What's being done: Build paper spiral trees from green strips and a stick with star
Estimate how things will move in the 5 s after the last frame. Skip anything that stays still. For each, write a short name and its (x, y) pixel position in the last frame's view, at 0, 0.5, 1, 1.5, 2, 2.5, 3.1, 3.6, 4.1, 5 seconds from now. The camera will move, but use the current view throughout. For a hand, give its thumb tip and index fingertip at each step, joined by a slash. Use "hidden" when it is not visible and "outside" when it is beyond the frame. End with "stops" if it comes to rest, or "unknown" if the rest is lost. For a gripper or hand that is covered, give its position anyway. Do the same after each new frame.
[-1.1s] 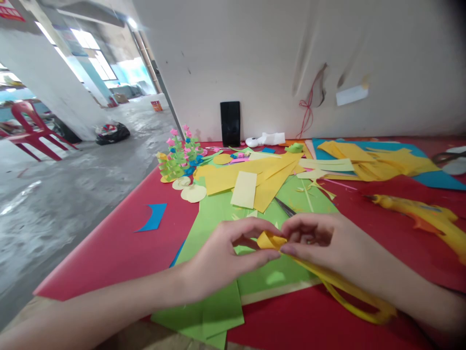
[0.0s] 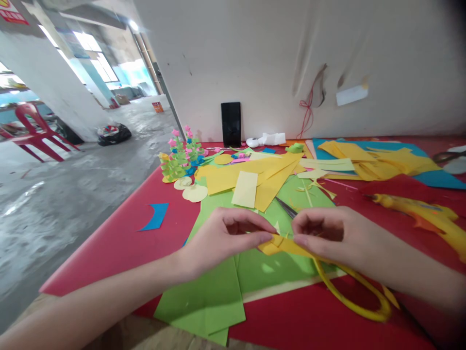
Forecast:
long yellow paper strip: (284, 245) (281, 253) (281, 246) (285, 242) (284, 257) (279, 239) (284, 249) (283, 252) (287, 241) (283, 248)
left hand: (275, 238)/(277, 234) (279, 245)/(284, 241) (283, 255)/(283, 240) (276, 244)/(275, 234) (282, 255)/(283, 246) (284, 257)/(280, 228) (284, 260)/(292, 242) (287, 262)/(290, 242) (276, 230)/(280, 244) (284, 252)/(280, 265)
right hand: (290, 241)/(296, 245) (282, 249)/(286, 257) (281, 245)/(289, 254) (292, 241)/(301, 249) (280, 254)/(282, 264) (280, 243)/(280, 251) (286, 242)/(290, 272) (286, 245)/(297, 270) (287, 237)/(288, 260) (279, 249)/(283, 267)

